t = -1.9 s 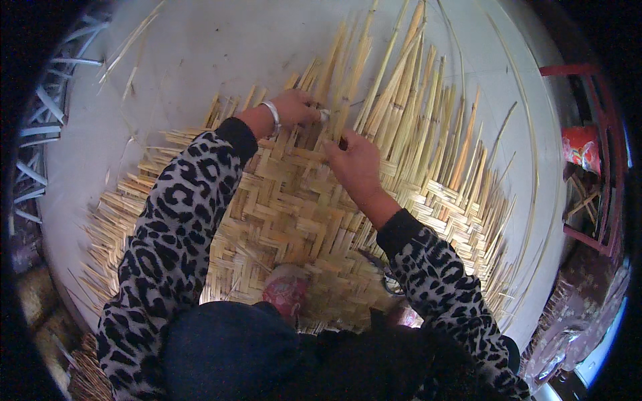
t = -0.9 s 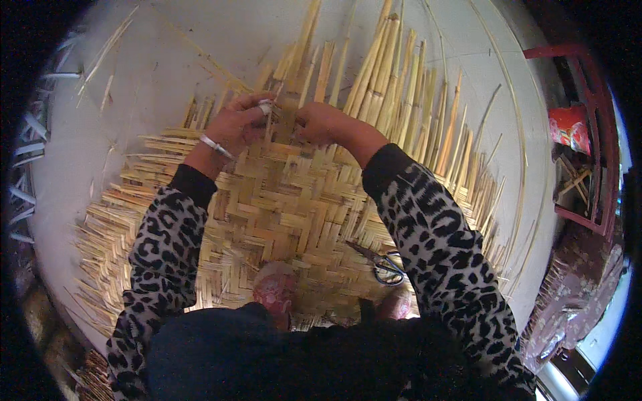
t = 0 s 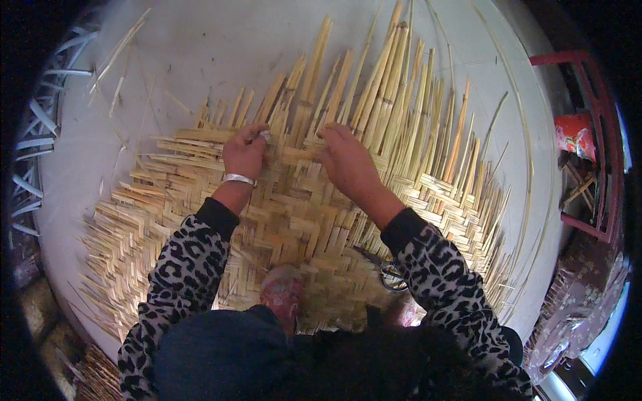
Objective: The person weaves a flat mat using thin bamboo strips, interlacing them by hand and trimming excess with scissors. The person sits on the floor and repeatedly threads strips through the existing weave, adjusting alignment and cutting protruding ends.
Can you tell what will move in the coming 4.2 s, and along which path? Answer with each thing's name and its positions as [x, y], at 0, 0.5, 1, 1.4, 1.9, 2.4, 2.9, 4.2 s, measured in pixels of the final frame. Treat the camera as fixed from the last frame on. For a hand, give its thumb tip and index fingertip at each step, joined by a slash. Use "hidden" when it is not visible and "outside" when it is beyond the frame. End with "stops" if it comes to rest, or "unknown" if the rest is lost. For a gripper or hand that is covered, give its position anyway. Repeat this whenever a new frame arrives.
thin pale bamboo strip: hidden [115, 131] [177, 202] [210, 234] [240, 241] [281, 249] [335, 257] [335, 257]
short flat bamboo strip: [293, 152] [284, 141] [313, 151] [313, 151] [313, 151] [313, 151] hidden hidden
left hand: [262, 139]/[266, 128] [194, 142]/[196, 117] [232, 259]/[240, 236] [234, 253]/[238, 243] [288, 220]/[288, 217] [381, 263]/[378, 248] [422, 148]/[405, 139] [424, 146]/[419, 146]
right hand: [317, 158]/[319, 139] [309, 189]/[314, 159] [387, 194]/[404, 178] [409, 186]/[424, 185] [407, 184]/[419, 182] [403, 211]/[424, 199] [411, 201]/[421, 197] [403, 206]/[422, 200]

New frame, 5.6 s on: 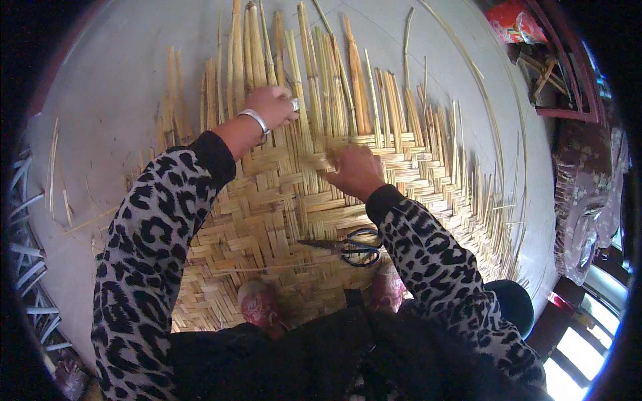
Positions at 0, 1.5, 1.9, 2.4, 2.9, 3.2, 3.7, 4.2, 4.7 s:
thin pale bamboo strip: [256, 269] hidden hidden hidden [333, 28] [371, 138] [445, 215] [438, 201] [389, 239]
long flat bamboo strip: hidden hidden hidden hidden [457, 314] [479, 307] [504, 298] [482, 282] [460, 273]
left hand: [294, 104]/[292, 98] [212, 216]/[208, 204] [210, 265]/[213, 256] [167, 244]/[166, 232] [58, 184]/[61, 154] [167, 221]/[172, 198] [320, 229]/[314, 230] [301, 225]/[302, 218] [271, 230]/[274, 220]
right hand: [321, 175]/[338, 166] [293, 158]/[315, 161] [276, 207]/[281, 203] [247, 226]/[251, 221] [465, 169]/[467, 149] [419, 290]/[423, 277] [458, 260]/[462, 251] [437, 240]/[437, 236] [500, 218]/[499, 216]

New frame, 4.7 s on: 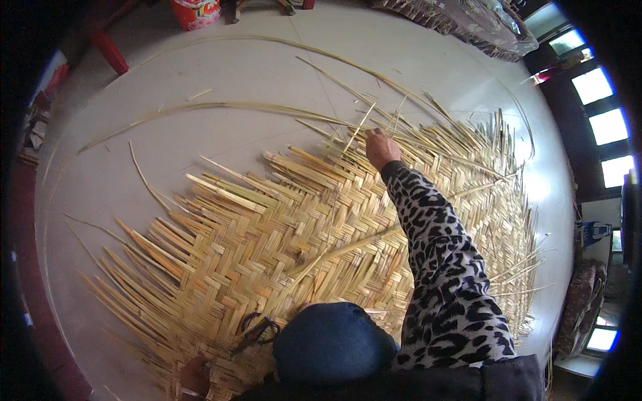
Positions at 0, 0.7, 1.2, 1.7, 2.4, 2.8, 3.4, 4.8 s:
long split bamboo strip: [291, 110] [305, 117] [339, 61] [290, 132] [316, 180] [310, 201] [332, 208] [265, 151]
thin pale bamboo strip: [281, 296] [270, 300] [272, 298] [248, 330] stops
left hand: [207, 367]/[205, 360] [223, 368]/[221, 362] [220, 336]/[214, 323] [210, 142]/[215, 122] [173, 238]/[185, 228] [160, 233]/[164, 226] [181, 202]/[192, 189] [213, 147]/[223, 123]
right hand: [367, 141]/[367, 138] [401, 141]/[403, 135] [390, 86]/[390, 80] [362, 130]/[356, 111] [358, 168]/[366, 162] [345, 207]/[358, 192] [388, 212]/[388, 208] [400, 249]/[403, 246]

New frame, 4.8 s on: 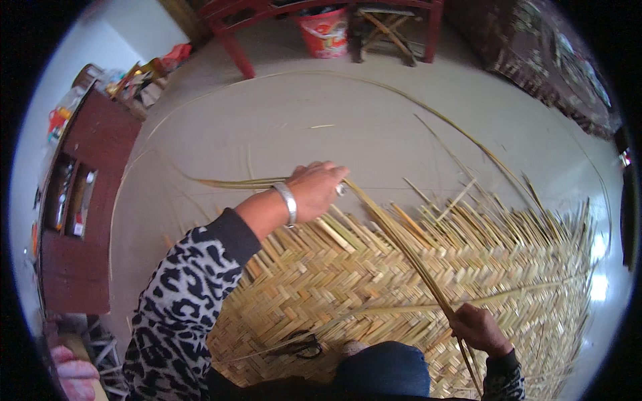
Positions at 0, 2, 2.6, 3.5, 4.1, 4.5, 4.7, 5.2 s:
long split bamboo strip: [371, 206] [275, 204] [212, 259] [238, 237] [218, 276] [219, 263] [228, 284] [260, 269]
left hand: [329, 190]/[342, 170] [313, 291]/[301, 265] [227, 282]/[233, 269] [219, 289]/[218, 284] [199, 312]/[201, 317] [204, 326]/[207, 324] [218, 330]/[215, 337] [232, 326]/[231, 329]

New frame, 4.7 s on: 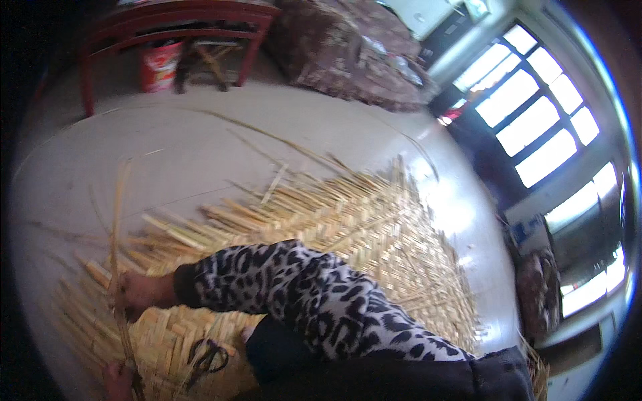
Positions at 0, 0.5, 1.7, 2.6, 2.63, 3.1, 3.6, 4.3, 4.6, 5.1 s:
long split bamboo strip: [118, 291] [141, 273] [110, 292] [106, 289] [106, 289] [110, 294] [109, 285] [89, 307] [109, 326] [126, 336]
left hand: [128, 358]/[129, 371] [138, 353]/[139, 359] [85, 333]/[84, 328] [93, 329]/[90, 324] [91, 329]/[85, 321] [76, 313]/[84, 304] [80, 299]/[90, 294] [62, 324]/[65, 318] [91, 369]/[90, 366] [117, 380]/[118, 379]
right hand: [113, 305]/[117, 307] [142, 304]/[143, 301] [113, 297]/[119, 300] [99, 290]/[103, 292] [100, 290]/[103, 293] [101, 292]/[106, 298] [105, 289]/[106, 290] [107, 295]/[114, 298] [118, 297]/[128, 291] [134, 303]/[143, 295]

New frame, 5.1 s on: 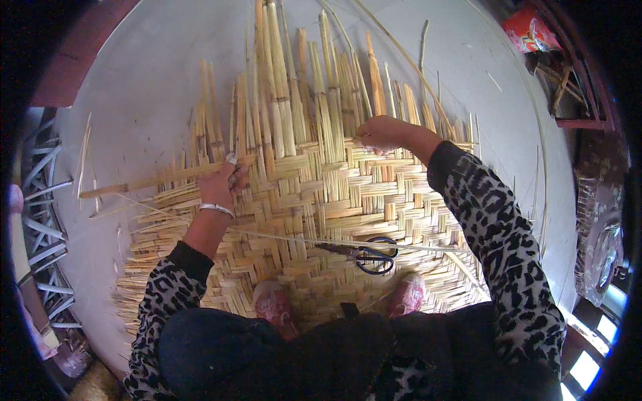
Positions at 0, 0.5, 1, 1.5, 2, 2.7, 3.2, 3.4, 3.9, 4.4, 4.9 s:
long split bamboo strip: [304, 148] [302, 150] [299, 146] [280, 152] [250, 156] [259, 141] [246, 145] [250, 145] [261, 138] [243, 143] [233, 145]
left hand: [231, 162]/[232, 161] [182, 172]/[188, 167] [197, 180]/[191, 176] [184, 170]/[189, 169] [180, 164]/[187, 161] [239, 148]/[235, 149] [226, 149]/[228, 140] [228, 140]/[230, 138] [242, 142]/[235, 144] [214, 121]/[220, 113] [173, 140]/[176, 127]
right hand: [356, 142]/[368, 146] [346, 142]/[366, 142] [344, 141]/[362, 138] [345, 134]/[353, 130] [241, 166]/[250, 157] [246, 147]/[256, 141] [246, 157]/[250, 146] [247, 152]/[253, 141] [249, 147]/[259, 139] [247, 158]/[247, 144] [249, 157]/[249, 151]

